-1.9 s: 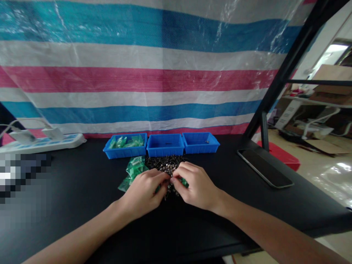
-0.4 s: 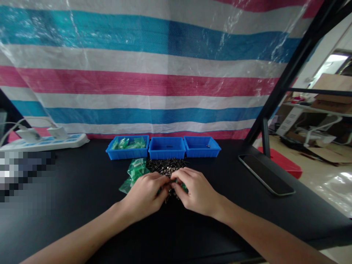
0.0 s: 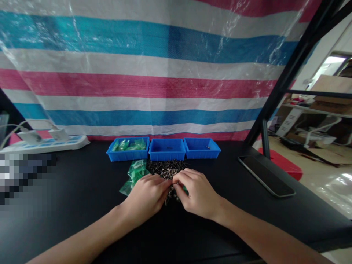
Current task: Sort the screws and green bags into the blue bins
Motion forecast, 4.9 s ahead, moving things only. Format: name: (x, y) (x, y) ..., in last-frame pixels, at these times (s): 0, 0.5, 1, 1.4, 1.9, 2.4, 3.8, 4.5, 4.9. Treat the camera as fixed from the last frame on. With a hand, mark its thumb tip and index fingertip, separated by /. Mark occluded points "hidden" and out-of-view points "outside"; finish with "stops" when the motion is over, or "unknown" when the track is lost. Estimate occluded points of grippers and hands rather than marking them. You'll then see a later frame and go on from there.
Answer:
small dark screw: (172, 183) (172, 183) (173, 180) (174, 174) hidden hidden hidden hidden hidden
left hand: (168, 187)/(171, 189) (167, 189)/(170, 191) (167, 184)/(171, 184) (169, 181)/(173, 177) (168, 181)/(172, 181) (165, 173)/(169, 171) (174, 175)/(182, 178) (172, 177)/(176, 170) (169, 180)/(174, 181)
right hand: (176, 184)/(175, 187) (176, 185)/(176, 191) (175, 184)/(171, 180) (180, 174)/(176, 175) (181, 157)/(181, 146) (188, 155)/(188, 155) (175, 182)/(169, 168) (177, 178)/(177, 182) (177, 174)/(176, 180)

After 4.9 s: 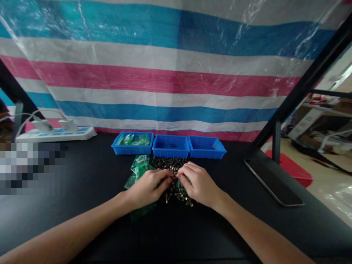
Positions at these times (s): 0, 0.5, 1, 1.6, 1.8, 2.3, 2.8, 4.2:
left hand: (171, 179)/(176, 180) (168, 180)/(172, 182) (169, 183)/(171, 184) (169, 187)/(171, 189) (169, 185)/(172, 189) (170, 181)/(169, 187) (170, 180)/(168, 189) (168, 176)/(170, 183)
right hand: (179, 174)/(178, 180) (176, 177)/(175, 180) (174, 179)/(175, 183) (171, 181)/(178, 188) (173, 180)/(178, 188) (174, 183)/(174, 182) (178, 181)/(174, 182) (176, 180)/(175, 183)

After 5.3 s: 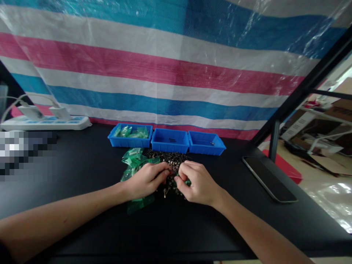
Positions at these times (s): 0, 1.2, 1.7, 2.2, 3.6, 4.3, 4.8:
left hand: (169, 171)/(172, 176) (168, 174)/(171, 179) (168, 174)/(169, 180) (168, 175)/(170, 180) (168, 173)/(167, 181) stops
right hand: (178, 177)/(187, 181) (175, 180)/(183, 186) (175, 180)/(183, 185) (174, 180)/(183, 185) (171, 178)/(181, 185) stops

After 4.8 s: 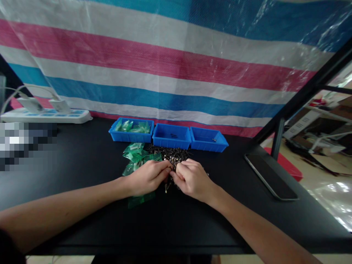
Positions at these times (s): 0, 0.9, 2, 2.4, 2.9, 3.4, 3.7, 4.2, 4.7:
right hand: (172, 172)/(181, 181) (174, 174)/(171, 171) (175, 170)/(174, 170) (176, 170)/(184, 177) (175, 172)/(185, 181) (176, 172)/(186, 178) (175, 171)/(182, 179) (176, 171)/(184, 177) (176, 172)/(185, 180)

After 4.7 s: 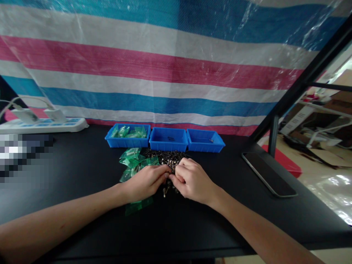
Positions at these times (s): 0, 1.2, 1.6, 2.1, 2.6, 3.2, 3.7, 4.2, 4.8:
right hand: (173, 175)/(182, 183) (173, 175)/(171, 172) (173, 173)/(171, 174) (172, 172)/(174, 176) (177, 168)/(173, 167) (176, 171)/(171, 174) (177, 171)/(172, 175) (174, 174)/(174, 180) (175, 174)/(173, 182)

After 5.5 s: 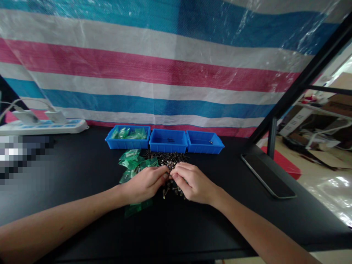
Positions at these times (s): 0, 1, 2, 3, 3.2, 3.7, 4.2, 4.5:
right hand: (174, 175)/(172, 183) (172, 177)/(172, 184) (172, 177)/(172, 183) (174, 174)/(171, 176) (174, 172)/(174, 176) (173, 171)/(173, 176) (172, 174)/(170, 174) (172, 175)/(169, 173)

